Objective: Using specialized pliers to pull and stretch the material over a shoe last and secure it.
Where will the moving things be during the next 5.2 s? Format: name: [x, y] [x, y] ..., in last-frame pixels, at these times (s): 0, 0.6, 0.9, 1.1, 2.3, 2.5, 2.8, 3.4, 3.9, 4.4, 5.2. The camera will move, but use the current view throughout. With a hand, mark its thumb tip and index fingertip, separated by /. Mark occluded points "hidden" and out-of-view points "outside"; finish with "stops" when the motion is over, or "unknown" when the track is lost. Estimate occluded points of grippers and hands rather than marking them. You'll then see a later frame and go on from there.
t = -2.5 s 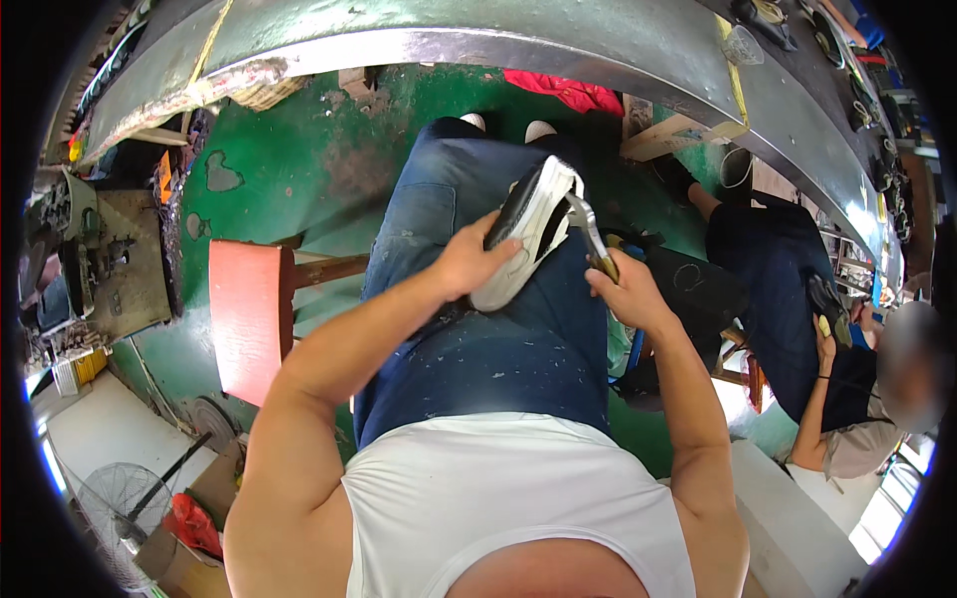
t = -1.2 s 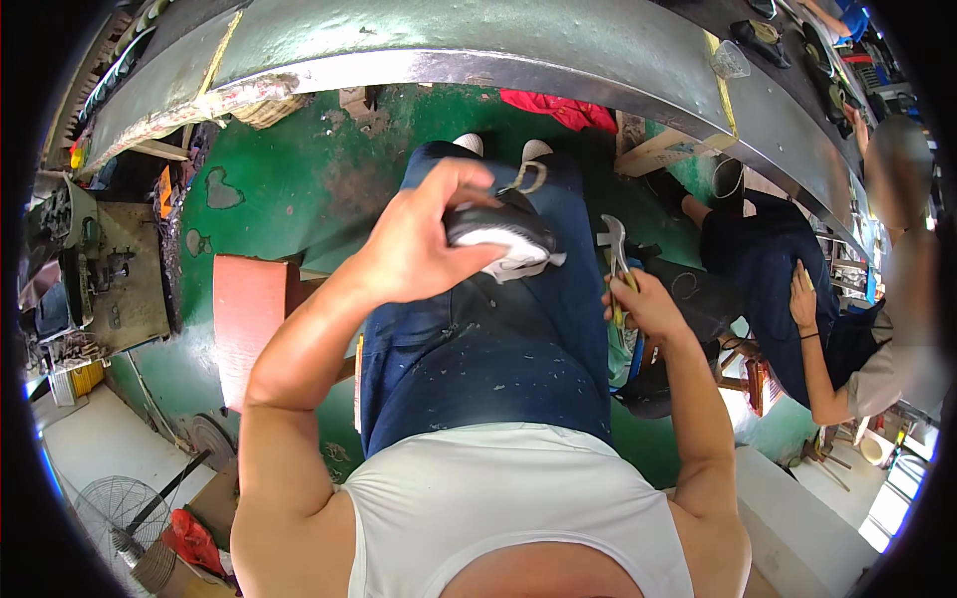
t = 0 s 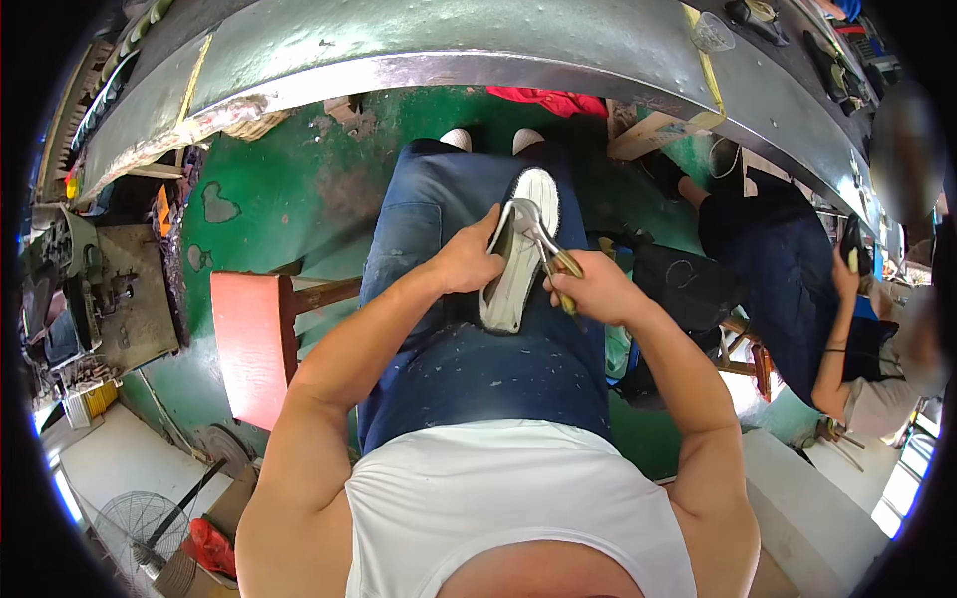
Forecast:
metal lasting pliers: [544, 247] [555, 237] [537, 241] [523, 252] [538, 278] [549, 283] [544, 318] [574, 255] [575, 216] [758, 31] [752, 35]
black shoe on last with white insole: [519, 251] [524, 252] [508, 252] [505, 246] [507, 250] [515, 248] [517, 253] [525, 252] [518, 253] [384, 14] outside
left hand: [497, 255]/[494, 203] [505, 229]/[499, 232] [488, 211]/[505, 212] [500, 212]/[502, 205] [526, 221]/[508, 214] [526, 236]/[505, 203] [523, 257]/[497, 213] [515, 293]/[483, 231] [527, 239]/[493, 208] outside outside
right hand: [553, 278]/[550, 280] [573, 270]/[584, 273] [553, 267]/[564, 266] [520, 284]/[523, 297] [555, 298]/[566, 283] [566, 312]/[572, 306] [559, 339]/[574, 326] [588, 279]/[590, 300] [592, 238]/[587, 257] [736, 54]/[736, 54] [752, 48]/[764, 44]

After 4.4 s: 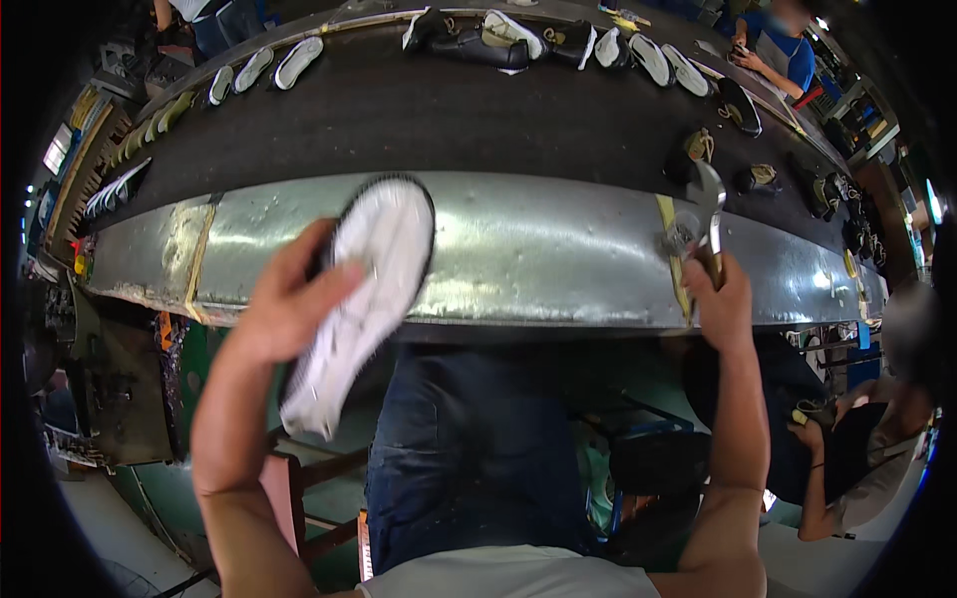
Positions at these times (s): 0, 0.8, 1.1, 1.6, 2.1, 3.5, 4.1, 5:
metal lasting pliers: [710, 224] [710, 190] [710, 193] [698, 188] [703, 176] [504, 443] [475, 437] [523, 475]
black shoe on last with white insole: [359, 299] [376, 98] [376, 98] [376, 98] [376, 98] hidden hidden hidden
black shoe on last with white insole: [513, 33] [513, 33] [521, 35] [513, 40] [530, 164] [471, 470] [489, 479] [477, 474]
black shoe on last with white insole: [570, 42] [570, 42] [570, 42] [583, 53] [537, 97] [326, 327] stops
left hand: [364, 266]/[359, 232] [532, 83]/[540, 67] [575, 72]/[555, 45] [585, 70]/[549, 54] [513, 151]/[490, 131] [471, 462]/[466, 410] [496, 453]/[500, 414] [470, 440]/[478, 409]
right hand: [686, 263]/[688, 255] [710, 206]/[722, 196] [711, 213]/[723, 200] [702, 211]/[714, 196] [704, 198]/[717, 188] [488, 485]/[506, 450] [516, 444]/[502, 423] [524, 507]/[521, 495]

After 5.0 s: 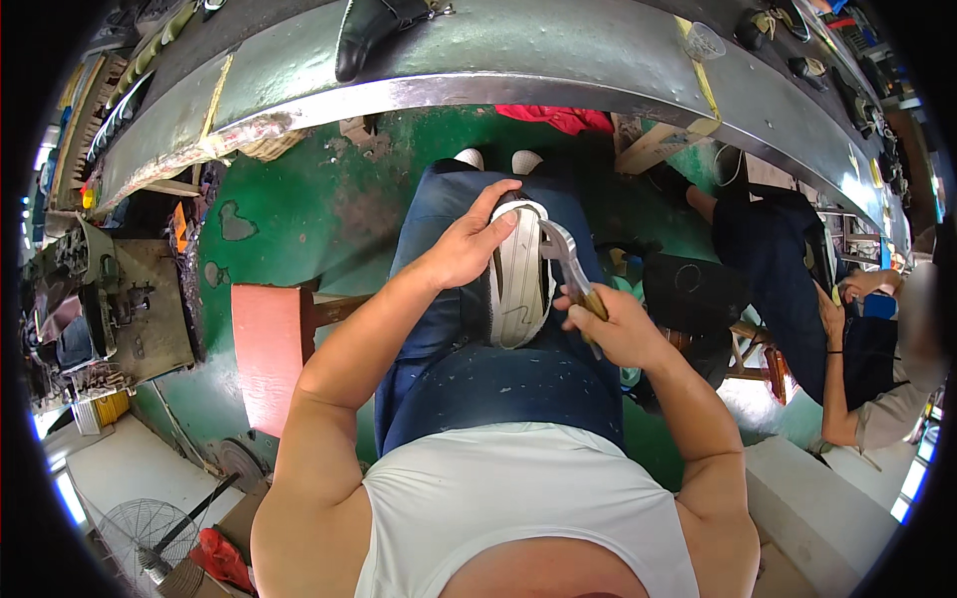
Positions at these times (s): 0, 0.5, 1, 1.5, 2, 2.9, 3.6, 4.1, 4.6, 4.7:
metal lasting pliers: [571, 269] [561, 252] [589, 261] [579, 254] [559, 285] [552, 264] [572, 253] [580, 263] [554, 252] [554, 258]
black shoe on last with white insole: [517, 275] [522, 275] [527, 269] [533, 265] [538, 264] [531, 260] [532, 259] [507, 260] [508, 279] [506, 282]
left hand: [514, 214]/[522, 189] [517, 219]/[527, 188] [532, 217]/[539, 192] [521, 262]/[524, 214] [509, 279]/[520, 242] [514, 274]/[515, 237] [521, 289]/[494, 253] [466, 300]/[469, 230] [462, 308]/[464, 262] [461, 304]/[464, 266]
right hand: [573, 306]/[567, 299] [561, 285]/[565, 277] [586, 301]/[589, 302] [585, 291]/[589, 280] [600, 301]/[588, 269] [577, 292]/[579, 270] [579, 281]/[589, 281] [604, 290]/[601, 258] [584, 275]/[583, 278] [586, 278]/[584, 285]

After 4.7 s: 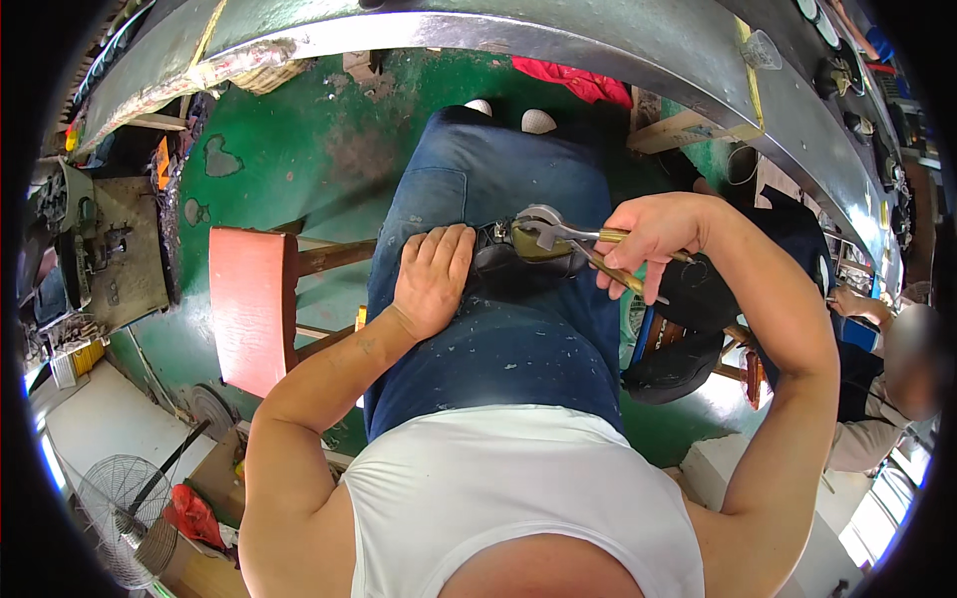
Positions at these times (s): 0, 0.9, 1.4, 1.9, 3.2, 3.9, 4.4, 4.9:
metal lasting pliers: [576, 236] [588, 195] [641, 208] [576, 253] [559, 246] [586, 246] [567, 285] [585, 295]
black shoe on last with white insole: [516, 251] [517, 223] [513, 234] [531, 229] [538, 228] [528, 233] [547, 230] [537, 233]
left hand: [463, 269]/[472, 229] [442, 259]/[477, 200] [535, 237]/[536, 166] [512, 222]/[510, 212] [539, 195]/[539, 189] [549, 210]/[542, 206] [540, 239]/[529, 192] [527, 270]/[505, 212]
right hand: [608, 264]/[601, 269] [589, 243]/[612, 217] [628, 241]/[633, 229] [585, 292]/[586, 286] [553, 263]/[547, 272] [595, 272]/[604, 286] [579, 311]/[590, 307] [598, 317]/[605, 326]

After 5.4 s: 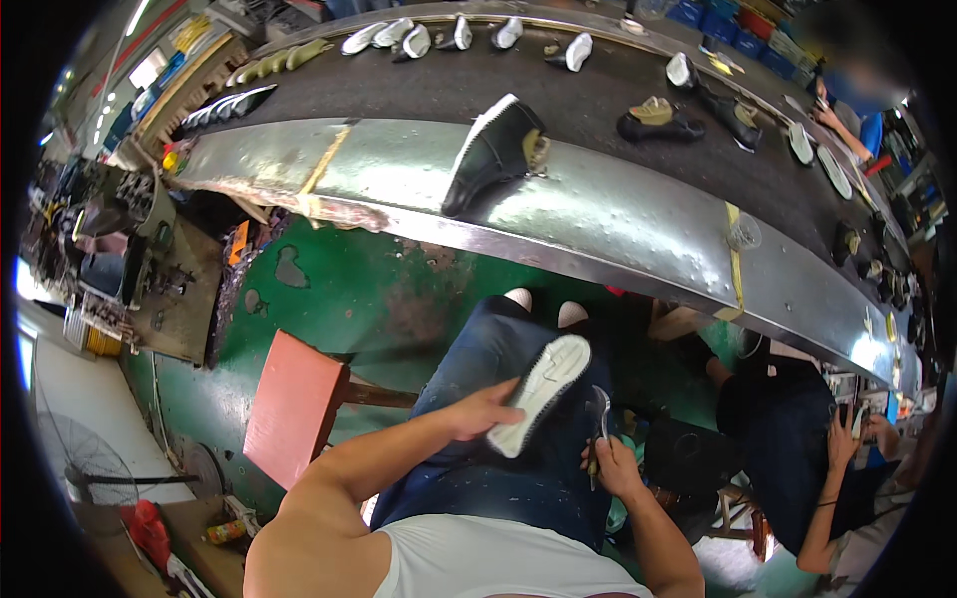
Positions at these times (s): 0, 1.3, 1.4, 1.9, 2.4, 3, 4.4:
metal lasting pliers: [603, 423] [594, 418] [595, 417] [600, 415] [598, 417] [557, 407] [611, 391]
black shoe on last with white insole: [538, 395] [607, 109] [607, 109] hidden hidden hidden hidden
black shoe on last with white insole: [495, 152] [499, 141] [469, 150] [523, 383] [536, 398] [514, 407] [539, 390]
left hand: [526, 419]/[534, 380] [473, 184]/[454, 152] [462, 174]/[454, 166] [514, 424]/[513, 359] [570, 360]/[570, 344] [519, 376]/[527, 344] [539, 424]/[542, 352]
right hand: [598, 438]/[588, 451] [601, 426]/[581, 439] [602, 425]/[582, 438] [605, 426]/[584, 438] [587, 448]/[583, 438] [557, 446]/[551, 434] [579, 447]/[583, 410]

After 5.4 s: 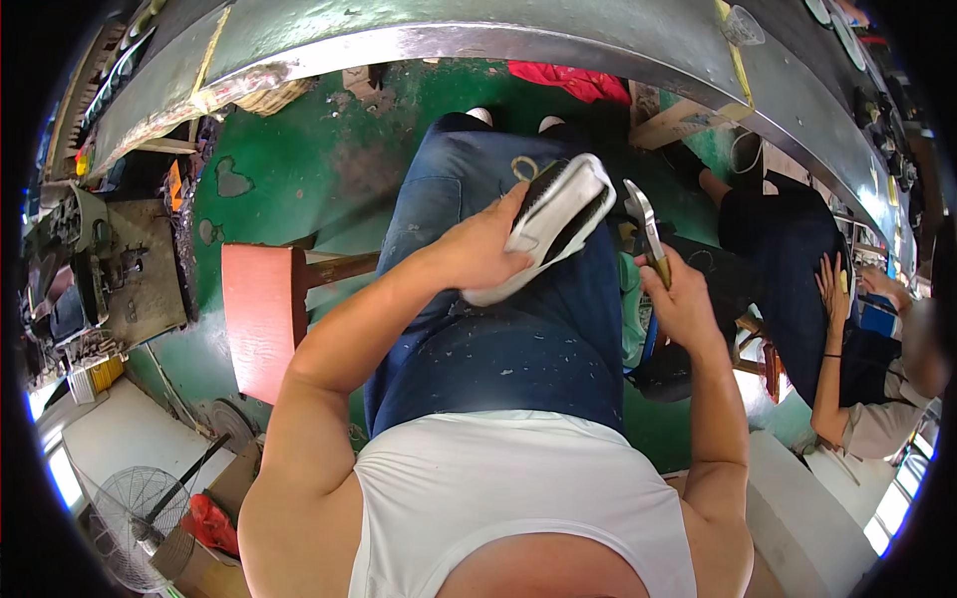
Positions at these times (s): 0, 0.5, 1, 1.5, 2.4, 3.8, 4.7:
metal lasting pliers: [649, 232] [578, 223] [629, 163] [562, 256] [547, 246] [550, 209] [614, 237]
black shoe on last with white insole: [541, 227] [538, 250] [540, 249] [543, 223] [535, 229] [530, 216] [529, 210]
left hand: [523, 262]/[517, 186] [485, 266]/[506, 212] [489, 268]/[507, 212] [524, 269]/[510, 211] [504, 229]/[520, 208] [517, 232]/[501, 202] [555, 151]/[537, 132]
right hand: [642, 270]/[645, 253] [634, 247]/[618, 206] [620, 205]/[611, 205] [598, 283]/[590, 244] [583, 282]/[587, 268] [566, 219]/[576, 230] [601, 271]/[598, 252]

